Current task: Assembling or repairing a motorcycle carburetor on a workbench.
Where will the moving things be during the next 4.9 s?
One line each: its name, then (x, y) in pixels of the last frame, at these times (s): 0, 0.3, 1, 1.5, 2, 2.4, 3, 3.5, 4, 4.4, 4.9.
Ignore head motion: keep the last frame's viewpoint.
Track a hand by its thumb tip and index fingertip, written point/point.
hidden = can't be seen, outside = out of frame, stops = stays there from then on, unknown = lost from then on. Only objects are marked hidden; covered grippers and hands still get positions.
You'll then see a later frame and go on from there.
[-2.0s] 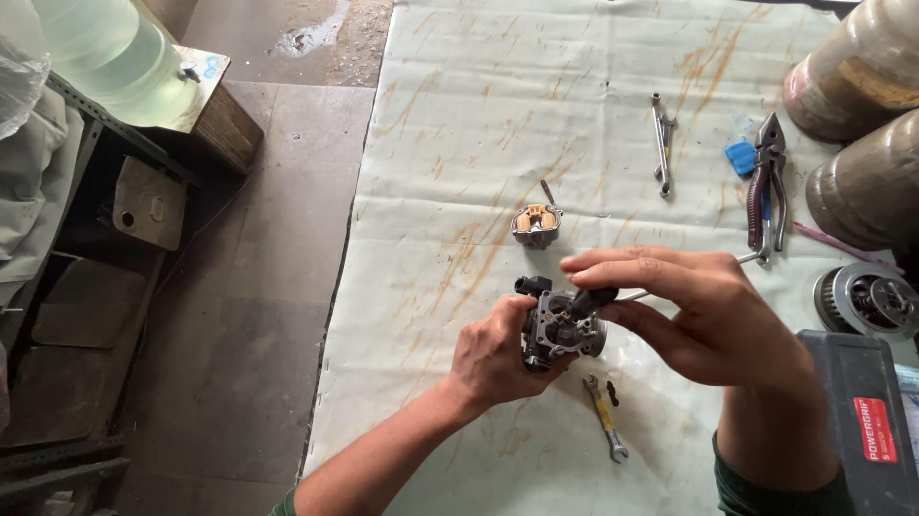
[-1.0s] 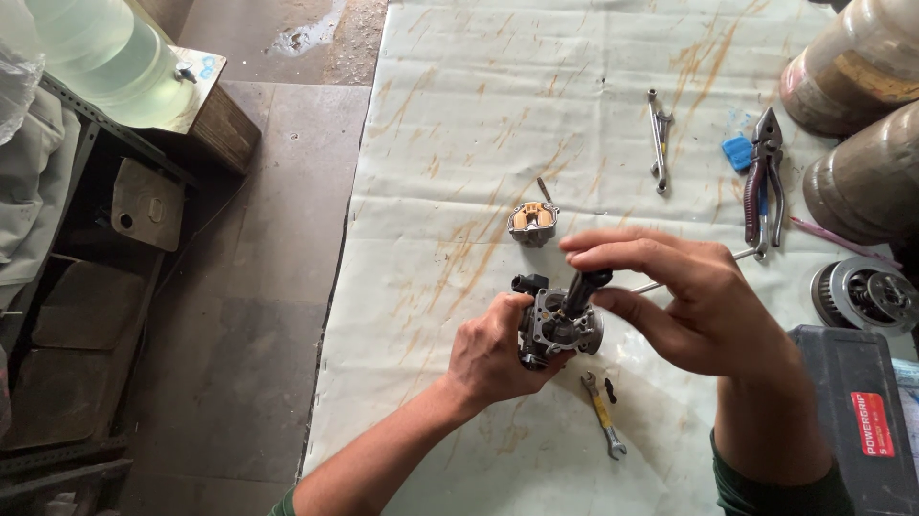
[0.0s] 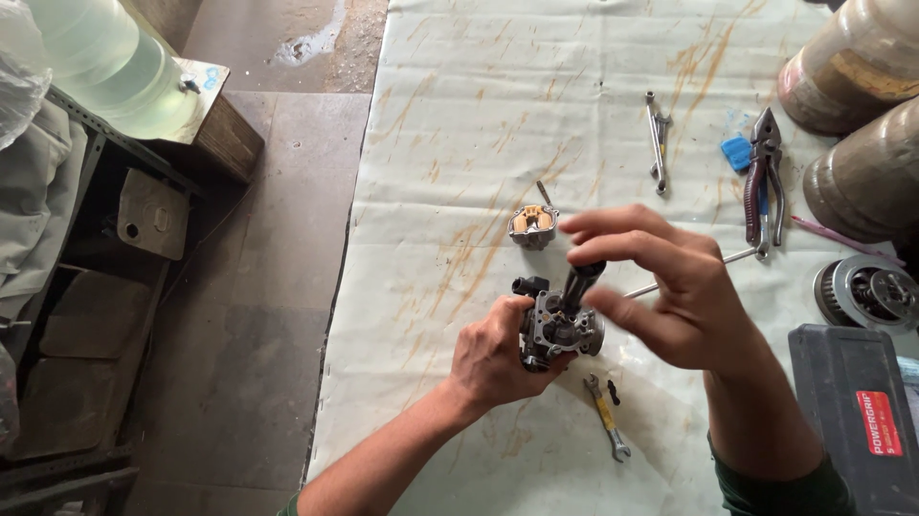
grey metal carburetor body: (559, 327) (559, 327) (552, 322) (558, 322) (555, 321) (554, 320) (544, 321) (541, 322) (540, 323) (550, 318) (555, 317)
black-handled screwdriver: (579, 284) (600, 283) (593, 293) (595, 279) (578, 284) (649, 297) hidden hidden hidden hidden (641, 352)
left hand: (569, 357)/(528, 302) (569, 359)/(528, 304) (569, 353)/(527, 299) (570, 354)/(527, 300) (566, 352)/(526, 296) (566, 353)/(527, 299) (568, 353)/(525, 299) (567, 354)/(525, 301) (564, 355)/(524, 300) (551, 346)/(520, 280) (531, 324)/(549, 311)
right hand: (576, 305)/(578, 252) (603, 288)/(596, 249) (564, 310)/(574, 252) (577, 300)/(593, 238) (584, 297)/(571, 251) (639, 298)/(628, 276) (569, 324)/(572, 314) (559, 323)/(566, 313) (566, 323)/(565, 308) (620, 318)/(623, 290) (579, 364)/(604, 319)

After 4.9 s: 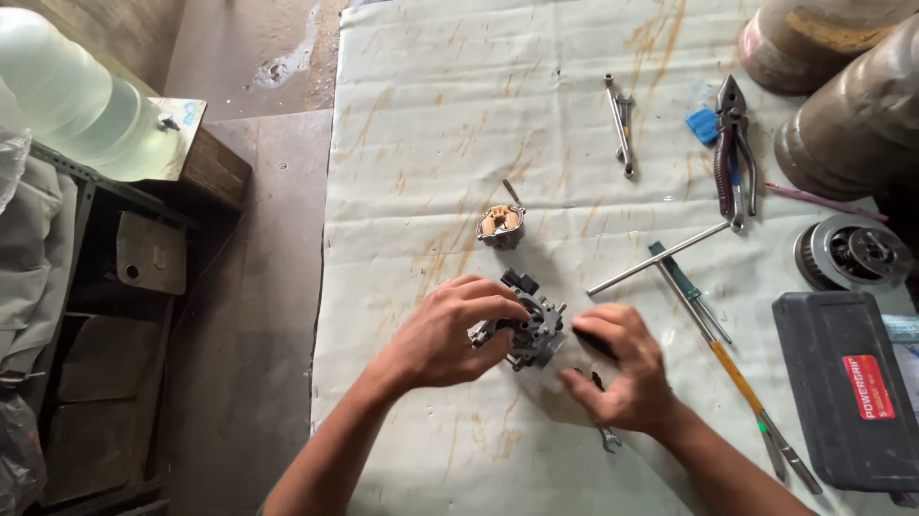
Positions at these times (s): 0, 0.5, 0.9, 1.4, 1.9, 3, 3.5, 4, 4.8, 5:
small brass jet: hidden hidden hidden hidden hidden hidden hidden (478, 226) (484, 204) (484, 204)
left hand: (505, 336)/(522, 321) (495, 325)/(506, 322) (509, 323)/(500, 313) (512, 305)/(494, 314) (513, 324)/(493, 304) (496, 324)/(513, 314) (496, 262)/(492, 256) (471, 233)/(473, 227) (484, 346)/(483, 279) (517, 376)/(502, 287)
right hand: (564, 370)/(582, 322) (518, 364)/(526, 289) (519, 365)/(528, 288) (522, 368)/(529, 293) (523, 368)/(528, 292) (523, 368)/(525, 293) (520, 366)/(524, 292) (519, 370)/(522, 293) (532, 355)/(535, 280) (532, 363)/(537, 284)

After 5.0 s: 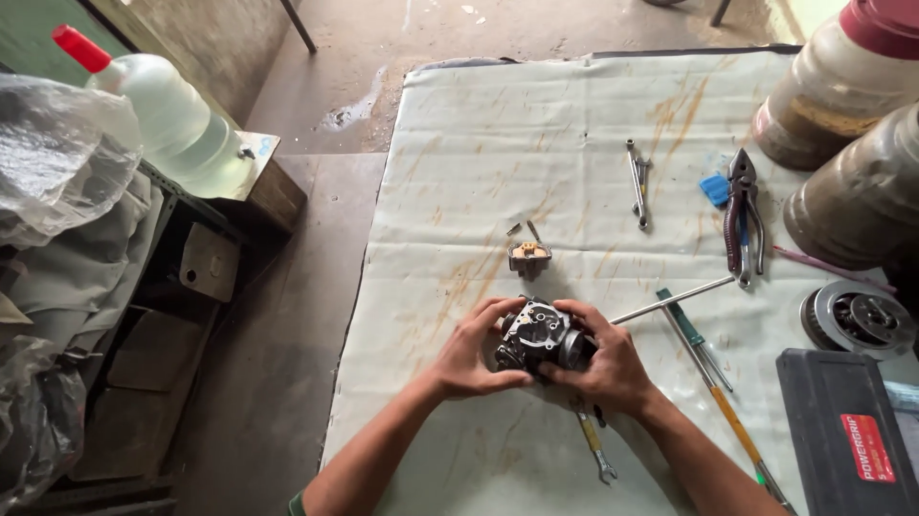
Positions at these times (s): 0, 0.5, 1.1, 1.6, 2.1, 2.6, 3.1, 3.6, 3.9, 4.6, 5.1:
grey metal carburetor body: (541, 337) (534, 342) (517, 360) (508, 359) (531, 408) (505, 395) stops
black-handled screwdriver: hidden hidden hidden (649, 376) (655, 385) (633, 411) (626, 415) stops
long adjustment screw with spring: hidden hidden hidden hidden hidden (535, 382) (537, 393) (540, 397) (541, 399) (539, 399) (544, 407)
left hand: (529, 380)/(524, 300) (529, 372)/(516, 318) (497, 385)/(513, 330) (503, 393)/(515, 307) (523, 450)/(556, 349) (513, 436)/(512, 344) (512, 436)/(524, 360) (515, 439)/(527, 365) (514, 437)/(527, 365) (512, 436)/(525, 367) (518, 438)/(508, 343)
right hand: (544, 374)/(556, 303) (540, 378)/(549, 309) (572, 345)/(564, 326) (633, 363)/(637, 331) (680, 400)/(662, 387) (654, 419)/(635, 403) (638, 423)/(628, 405) (635, 427)/(630, 406) (641, 426)/(635, 399) (636, 420)/(619, 407) (637, 417)/(628, 395)

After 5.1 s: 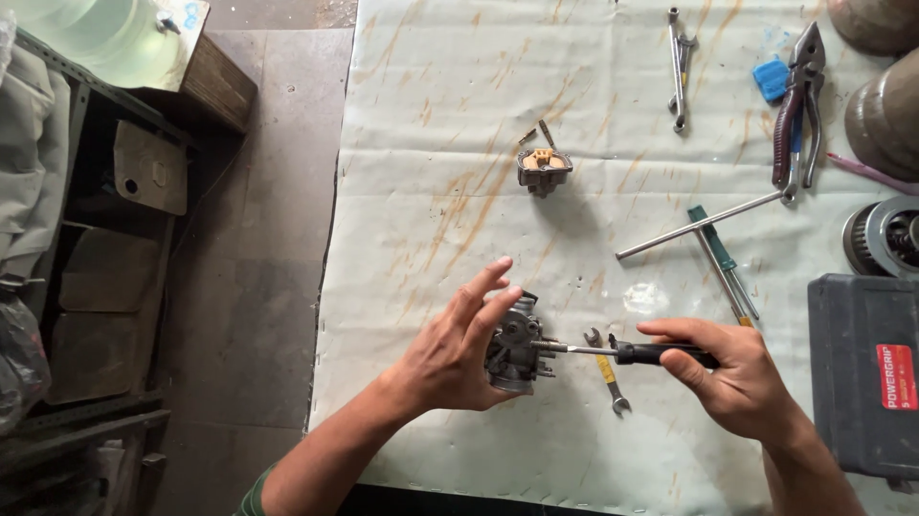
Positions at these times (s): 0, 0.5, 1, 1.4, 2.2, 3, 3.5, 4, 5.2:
black-handled screwdriver: (640, 353) (650, 354) (655, 358) (647, 360) (647, 366) (651, 359) (646, 359) (646, 361) (654, 369)
left hand: (526, 388)/(516, 288) (529, 393)/(527, 304) (525, 390)/(527, 305) (526, 390)/(530, 306) stops
right hand: (659, 359)/(649, 334) (667, 366)/(668, 340) (677, 374)/(660, 344) (655, 373)/(649, 344) (656, 379)/(668, 351) (660, 378)/(666, 351) (673, 371)/(666, 333) (673, 375)/(666, 333) (672, 380)/(670, 347)

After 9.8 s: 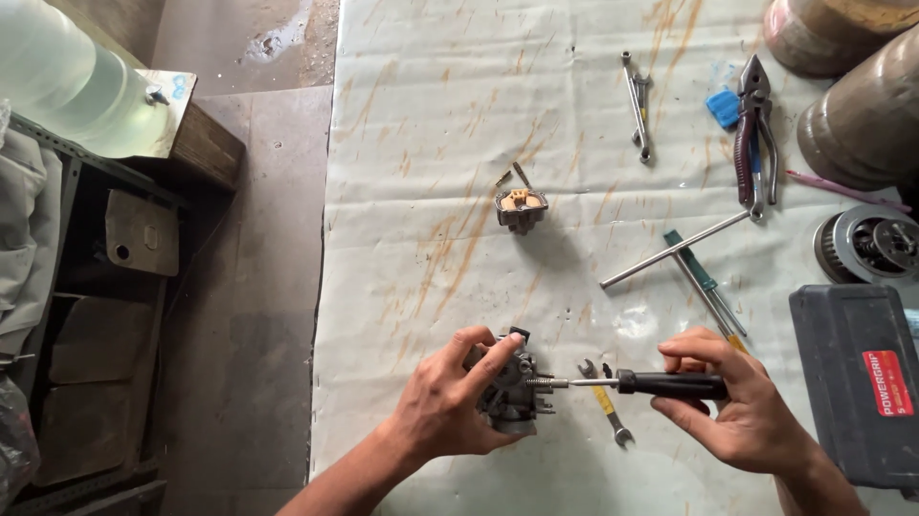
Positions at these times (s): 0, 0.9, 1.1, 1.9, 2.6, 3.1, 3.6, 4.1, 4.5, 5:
grey metal carburetor body: (510, 387) (511, 384) (511, 384) (513, 385) (515, 387) (514, 391) (514, 392) (497, 359) (475, 332) (494, 346)
black-handled screwdriver: (645, 383) (645, 386) (645, 383) (692, 387) (700, 434) stops
long adjustment screw with spring: (550, 383) (552, 381) (552, 380) (551, 382) (590, 350) (560, 215) (531, 199) (519, 204) stops
left hand: (525, 426)/(519, 337) (527, 423)/(518, 334) (527, 425)/(518, 333) (528, 423)/(519, 335) (530, 426)/(521, 336) (528, 434)/(518, 338) (526, 433)/(517, 341) (524, 408)/(455, 305) (505, 371)/(427, 281) (516, 393)/(440, 279)
right hand: (655, 401)/(657, 349) (657, 391)/(649, 348) (660, 408)/(657, 346) (604, 389)/(601, 378) (612, 364)/(607, 347) (581, 222)/(581, 206) (547, 199)/(542, 189) (659, 356)/(654, 342) outside (674, 359)/(682, 326)

